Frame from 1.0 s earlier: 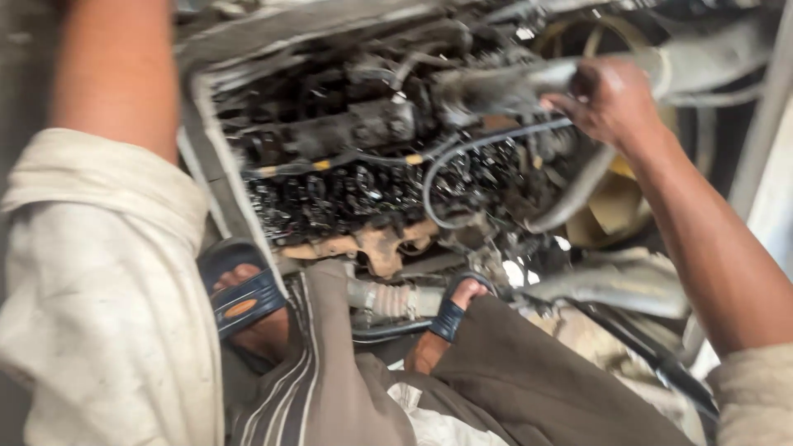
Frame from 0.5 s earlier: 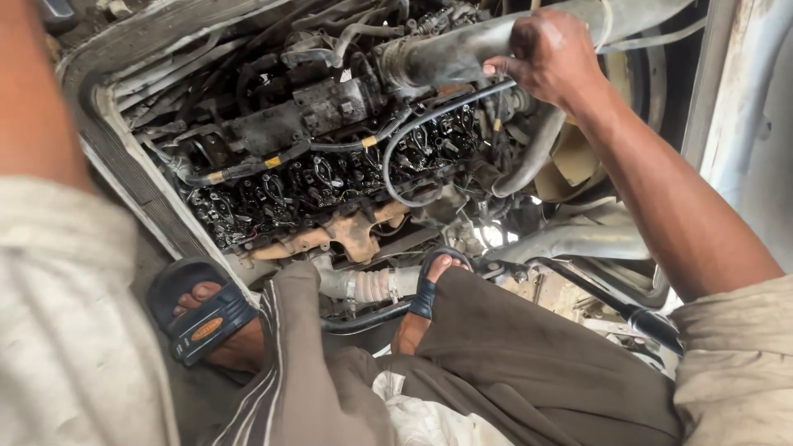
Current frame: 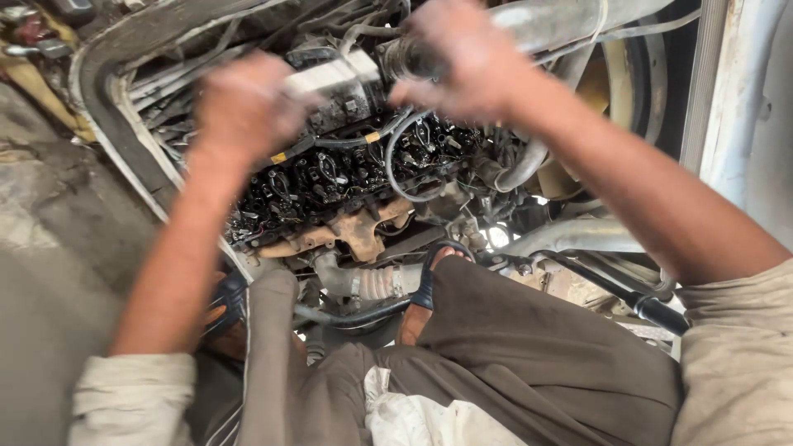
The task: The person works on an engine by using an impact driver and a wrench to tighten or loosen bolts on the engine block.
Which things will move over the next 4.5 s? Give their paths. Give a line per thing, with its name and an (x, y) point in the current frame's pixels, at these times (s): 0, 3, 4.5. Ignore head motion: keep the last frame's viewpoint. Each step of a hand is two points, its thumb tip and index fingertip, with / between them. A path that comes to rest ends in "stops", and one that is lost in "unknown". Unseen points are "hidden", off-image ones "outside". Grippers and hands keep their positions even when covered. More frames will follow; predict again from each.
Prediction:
long steel socket extension: (330, 74) (380, 85) (345, 82)
left hand: (321, 100)/(277, 92) outside (367, 206)/(361, 156)
right hand: (397, 97)/(413, 33) (383, 89)/(364, 62) (348, 125)/(362, 145)

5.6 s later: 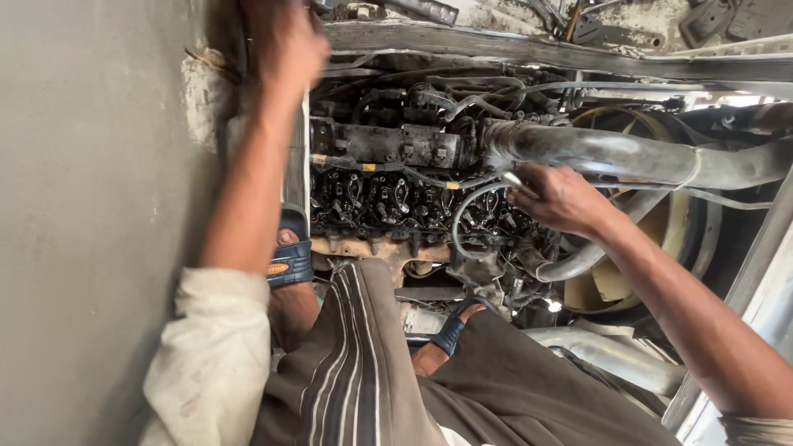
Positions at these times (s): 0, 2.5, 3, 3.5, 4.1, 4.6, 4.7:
orange and grey cordless impact driver: hidden hidden (654, 229) (669, 334) (677, 337) (612, 297) (591, 291)
long steel socket extension: (513, 181) (396, 137) (546, 143) (600, 271) (646, 279) hidden hidden
left hand: (316, 29)/outside (398, 155)/(387, 169) (538, 170)/(499, 139) (622, 296)/(559, 260) (626, 277)/(640, 261) (583, 270)/(600, 245) (565, 267)/(580, 239)

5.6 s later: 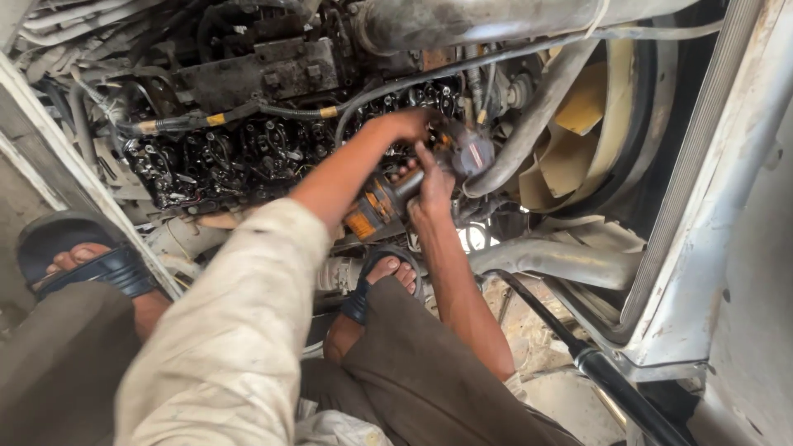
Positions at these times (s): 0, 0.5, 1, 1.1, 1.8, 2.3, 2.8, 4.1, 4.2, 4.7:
orange and grey cordless impact driver: (434, 167) (424, 163) (425, 165) (427, 165) (430, 168) (423, 156) (420, 147) (430, 164) (432, 170) (439, 217)
left hand: (422, 138)/(444, 122) (408, 212)/(389, 148) (406, 200)/(381, 161) (406, 200)/(381, 162) (410, 203)/(390, 160) (436, 122)/(439, 131) (430, 102)/(438, 115) (438, 112)/(433, 127) (440, 117)/(433, 129) (452, 169)/(438, 149)
right hand: (419, 144)/(419, 152) (402, 147)/(396, 155) (406, 158)/(383, 160) (410, 159)/(386, 159) (410, 162)/(392, 159) (389, 151)/(392, 149) (388, 142)/(391, 141) (398, 159)/(404, 154) (397, 166)/(405, 158) (410, 206)/(415, 197)

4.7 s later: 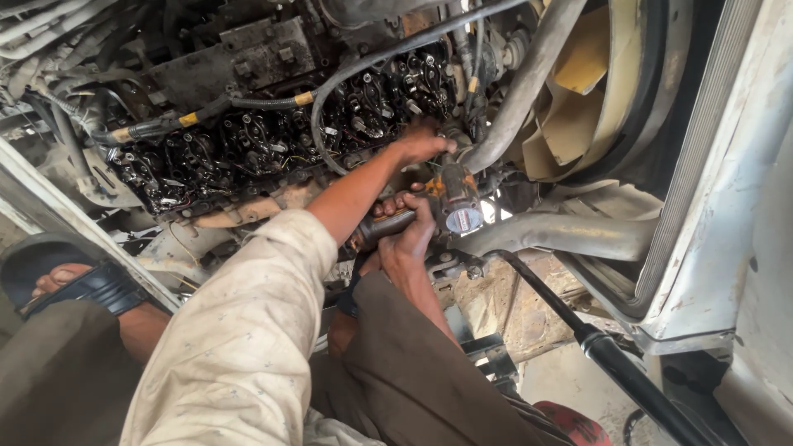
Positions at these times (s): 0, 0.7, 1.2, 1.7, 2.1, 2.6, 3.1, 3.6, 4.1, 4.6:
orange and grey cordless impact driver: (440, 204) (440, 203) (439, 204) (441, 191) (448, 179) (451, 157) (449, 150) (446, 140) (443, 139) (425, 134)
left hand: (454, 150)/(440, 131) (457, 159)/(453, 125) (460, 160)/(456, 127) (457, 141)/(445, 122) (463, 130)/(455, 124) (445, 112)/(450, 137) (446, 115)/(446, 138) (435, 159)/(402, 122) (422, 151)/(406, 138) (415, 110)/(435, 97)
right hand: (408, 195)/(414, 185) (411, 193)/(419, 183) (410, 194)/(417, 184) (411, 184)/(408, 188) (420, 168)/(419, 169) (421, 147)/(421, 147) (422, 132)/(421, 138) (416, 128)/(410, 118) (410, 127)/(407, 126) (407, 114)/(408, 122)

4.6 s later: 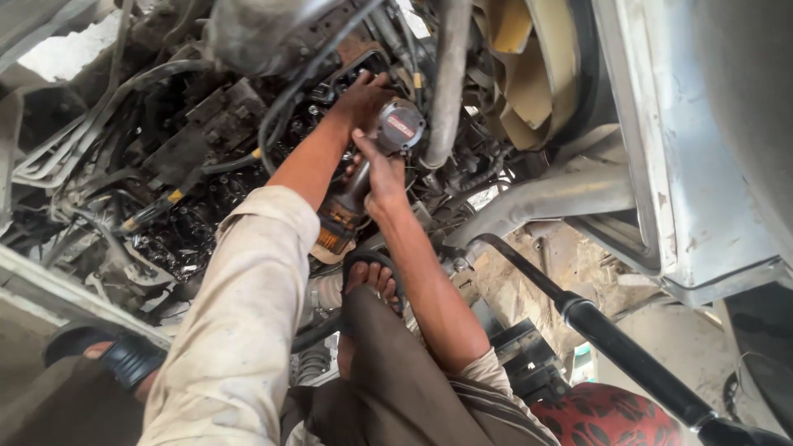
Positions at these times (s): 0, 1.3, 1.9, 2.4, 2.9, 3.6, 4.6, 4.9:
orange and grey cordless impact driver: (382, 149) (394, 133) (395, 138) (390, 150) (301, 215) (280, 248) (315, 206) (305, 199)
left hand: (382, 128)/(398, 110) (399, 121)/(402, 114) (402, 122)/(401, 115) (403, 125)/(413, 102) (337, 170)/(332, 133) (320, 181)/(322, 161) (335, 163)/(334, 146) (331, 156)/(332, 140)
right hand: (358, 136)/(364, 142) (366, 131)/(369, 140) (367, 138)/(371, 145) (361, 150)/(371, 147) (269, 225)/(277, 217) (256, 266)/(264, 261) (289, 213)/(296, 212) (275, 196)/(281, 187)

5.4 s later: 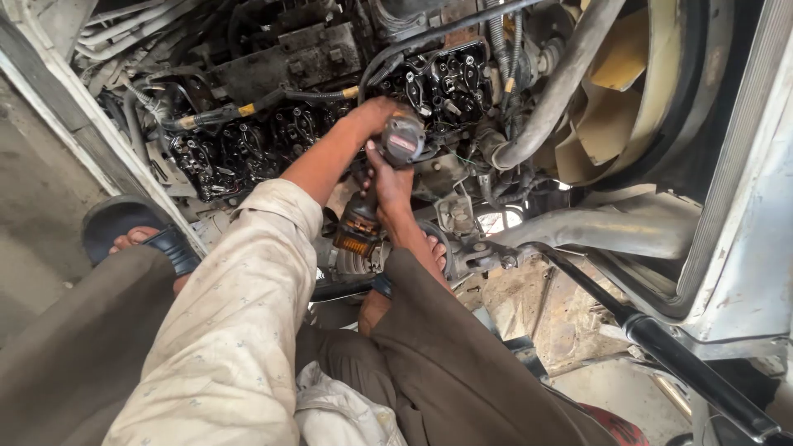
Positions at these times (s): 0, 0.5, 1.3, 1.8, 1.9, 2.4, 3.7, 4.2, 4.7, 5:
orange and grey cordless impact driver: (390, 156) (399, 150) (400, 143) (394, 153) (392, 150) (392, 149) (422, 152) (429, 150) (417, 158) (425, 154)
left hand: (398, 120)/(404, 106) (397, 114)/(403, 105) (401, 117)/(414, 110) (399, 125)/(408, 113) (398, 121)/(409, 112) (387, 114)/(403, 104) (399, 140)/(421, 113) (402, 131)/(420, 120) (408, 133)/(428, 124) (415, 127)/(430, 123)
right hand: (368, 145)/(372, 153) (374, 135)/(377, 147) (371, 141)/(376, 150) (368, 146)/(371, 161) (368, 146)/(371, 162) (366, 146)/(370, 160) (397, 144)/(397, 151) (405, 135)/(402, 143) (397, 132)/(393, 139) (403, 130)/(398, 138)

